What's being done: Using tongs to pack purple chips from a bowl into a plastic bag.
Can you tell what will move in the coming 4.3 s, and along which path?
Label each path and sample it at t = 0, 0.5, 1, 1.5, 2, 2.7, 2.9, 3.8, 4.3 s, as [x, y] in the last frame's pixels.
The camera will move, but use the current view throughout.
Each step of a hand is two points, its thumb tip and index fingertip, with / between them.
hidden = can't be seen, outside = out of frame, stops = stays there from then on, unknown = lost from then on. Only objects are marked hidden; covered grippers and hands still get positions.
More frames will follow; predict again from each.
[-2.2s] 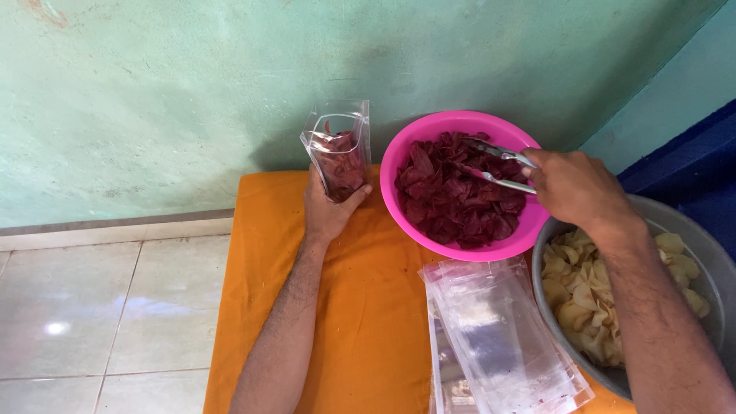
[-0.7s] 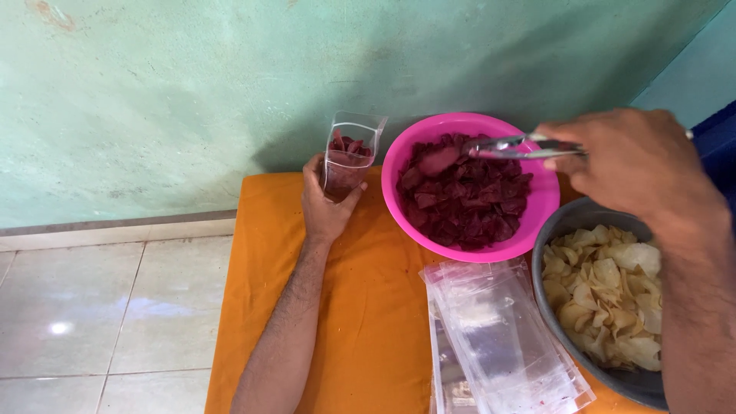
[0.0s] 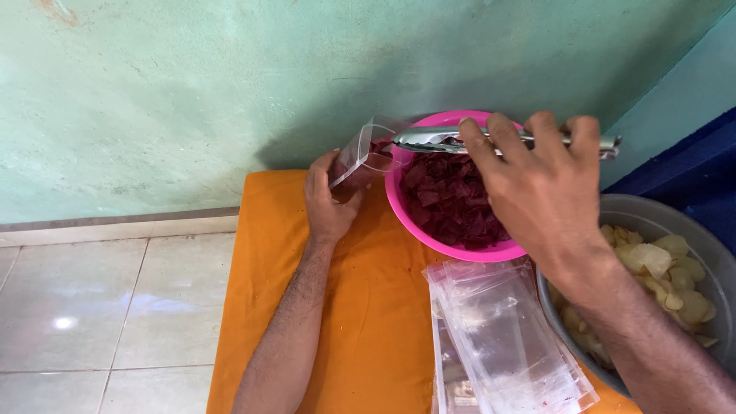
clear plastic bag of purple chips: [363, 159] [369, 158] [370, 159] [373, 162] [373, 162] [343, 153] [339, 150] [342, 150] [360, 156]
metal tongs: [489, 140] [514, 141] [489, 162] [498, 151] [493, 154] [548, 137] [531, 188] [494, 181] [518, 152]
large purple chip: [383, 146] [399, 142] [394, 150] [395, 146] [392, 144] [415, 118] [439, 189] hidden hidden
left hand: [366, 186]/[336, 153] [358, 188]/[340, 153] [354, 191]/[343, 154] [356, 193]/[342, 156] [355, 194]/[343, 156] [359, 180]/[324, 151] [356, 178]/[321, 150] [365, 178]/[325, 151] [362, 181]/[330, 148]
right hand: [507, 132]/[475, 115] [533, 129]/[499, 111] [499, 158]/[480, 131] [508, 156]/[492, 125] [509, 151]/[486, 123] [563, 158]/[558, 115] [548, 197]/[532, 184] [492, 183]/[476, 171] [540, 166]/[531, 127]

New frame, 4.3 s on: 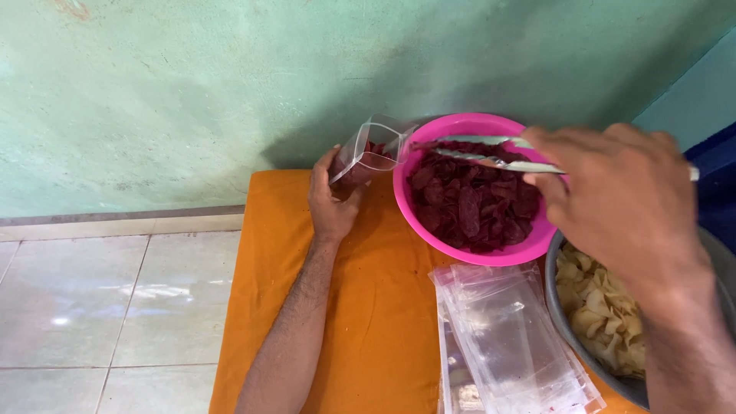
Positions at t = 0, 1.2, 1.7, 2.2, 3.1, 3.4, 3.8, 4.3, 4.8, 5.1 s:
clear plastic bag of purple chips: [367, 158] [338, 147] [337, 153] [342, 152] [354, 157] [355, 156] [357, 157] [356, 157] [361, 162] [374, 167]
metal tongs: [529, 155] [527, 167] [529, 195] [522, 208] [538, 181] [529, 191] [525, 195] [512, 203] [529, 193] [536, 174]
left hand: [368, 183]/[337, 149] [374, 183]/[335, 155] [373, 183]/[337, 152] [368, 184]/[338, 151] [376, 193]/[345, 155] [376, 192]/[343, 151] [378, 192]/[344, 152] [385, 190]/[352, 157] [380, 193]/[345, 154] [386, 193]/[352, 154]
right hand: [551, 170]/[543, 131] [522, 194]/[533, 159] [521, 218]/[519, 187] [521, 212]/[504, 193] [536, 201]/[541, 185] [538, 212]/[533, 180] [531, 204]/[535, 180] [511, 223]/[511, 202] [536, 208]/[533, 178] [561, 198]/[546, 147]

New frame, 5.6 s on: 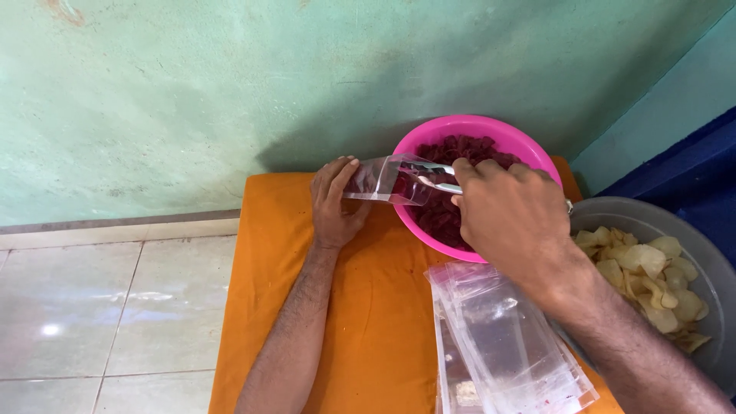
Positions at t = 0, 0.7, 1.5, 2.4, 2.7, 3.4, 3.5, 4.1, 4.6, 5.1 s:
clear plastic bag of purple chips: [382, 181] [338, 156] [339, 155] [381, 175] [376, 169] [378, 171] [380, 172] [331, 156] [337, 155] [339, 154]
metal tongs: [471, 185] [499, 221] [503, 203] [472, 188] [483, 180] [481, 186] [474, 187] [494, 215] [519, 197] [477, 217]
left hand: [370, 195]/[357, 163] [374, 184]/[335, 158] [374, 183]/[336, 158] [370, 191]/[354, 162] [370, 191]/[349, 160] [370, 192]/[351, 160] [370, 192]/[353, 159] [370, 182]/[332, 162] [373, 182]/[337, 163] [374, 183]/[339, 164]
right hand: [470, 192]/[470, 157] [498, 239]/[498, 223] [494, 203]/[485, 195] [480, 193]/[473, 158] [494, 188]/[499, 149] [481, 196]/[486, 160] [473, 198]/[479, 161] [496, 235]/[497, 218] [523, 211]/[520, 200] [481, 244]/[483, 229]

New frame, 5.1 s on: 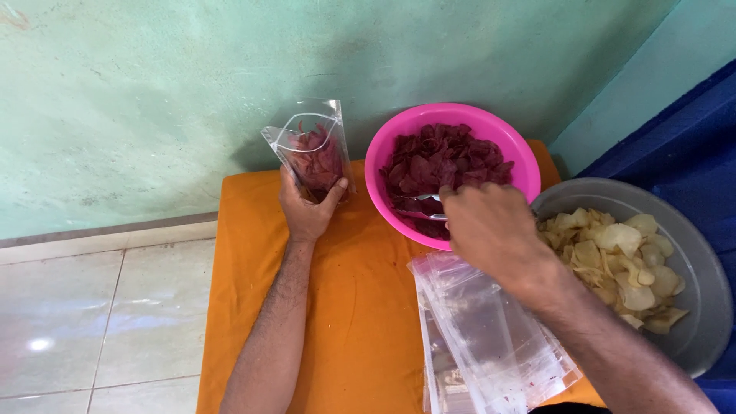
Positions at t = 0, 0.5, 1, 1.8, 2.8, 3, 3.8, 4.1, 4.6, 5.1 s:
clear plastic bag of purple chips: [313, 152] [324, 162] [350, 174] [316, 156] [320, 162] [312, 166] [324, 177] stops
metal tongs: [455, 208] [471, 192] [452, 179] [455, 190] [455, 200] stops
left hand: [351, 179]/[314, 161] [348, 178]/[310, 158] [344, 189]/[323, 157] [348, 185]/[318, 159] [294, 186]/[304, 146] [296, 193]/[312, 156] [321, 195]/[320, 159] [325, 201]/[318, 181] [328, 193]/[316, 151] [329, 195]/[323, 161]
right hand: [462, 234]/[463, 219] [482, 209]/[472, 192] [458, 191]/[455, 154] [450, 209]/[469, 182] [301, 239]/[346, 171] [304, 226]/[349, 169] [313, 233]/[340, 191] [316, 234]/[337, 197] [312, 231]/[340, 193] [313, 228]/[341, 187]

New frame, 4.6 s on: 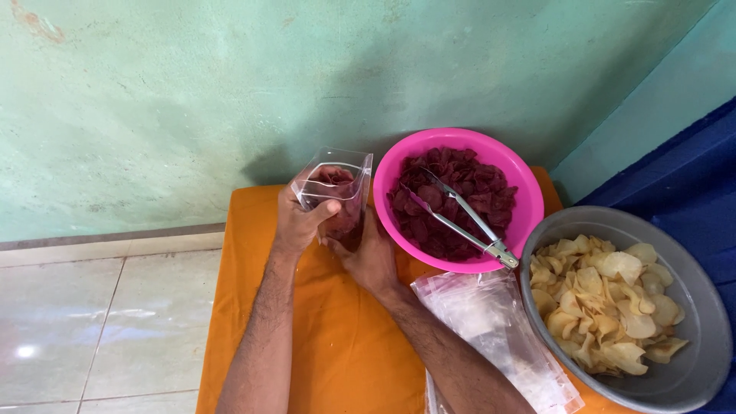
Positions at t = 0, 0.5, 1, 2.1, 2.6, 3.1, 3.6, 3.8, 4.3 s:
clear plastic bag of purple chips: [337, 198] [336, 194] [330, 189] [321, 160] [302, 147] [352, 138] [351, 148] stops
left hand: [345, 208]/[335, 168] [347, 210]/[342, 177] [355, 223]/[321, 170] [339, 190]/[317, 159] [329, 185]/[298, 150] [376, 181]/[348, 147] [362, 192]/[356, 154] [379, 199]/[359, 150] [370, 196]/[363, 161]
right hand: [324, 244]/[353, 209] [326, 241]/[354, 202] [330, 239]/[352, 206] [328, 251]/[346, 211] [329, 248]/[343, 217] stops

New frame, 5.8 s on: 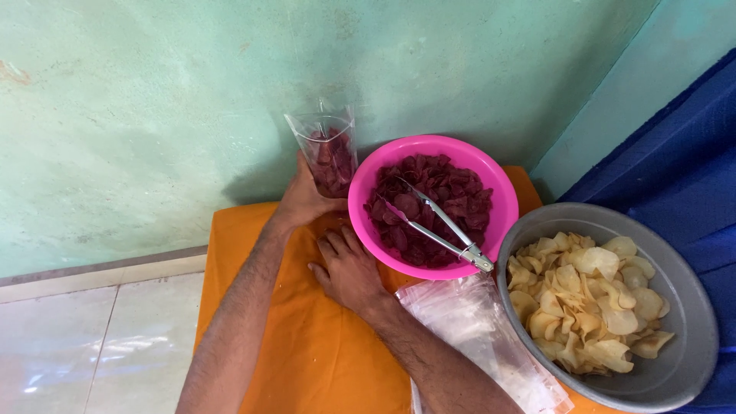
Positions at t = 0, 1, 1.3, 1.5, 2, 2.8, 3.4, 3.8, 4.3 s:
left hand: [361, 204]/[323, 152] [366, 192]/[322, 150] [359, 196]/[319, 152] [359, 202]/[329, 167] [356, 214]/[326, 168] [337, 212]/[323, 176] [325, 232]/[323, 228] outside/[403, 379] outside/[426, 388]
right hand: [314, 265]/[321, 242] [315, 266]/[322, 242] [315, 266]/[322, 241] [314, 266]/[321, 241] [316, 265]/[323, 247] [318, 262]/[324, 247] [351, 280]/[344, 269] [434, 392]/[449, 340] [446, 393]/[467, 349]

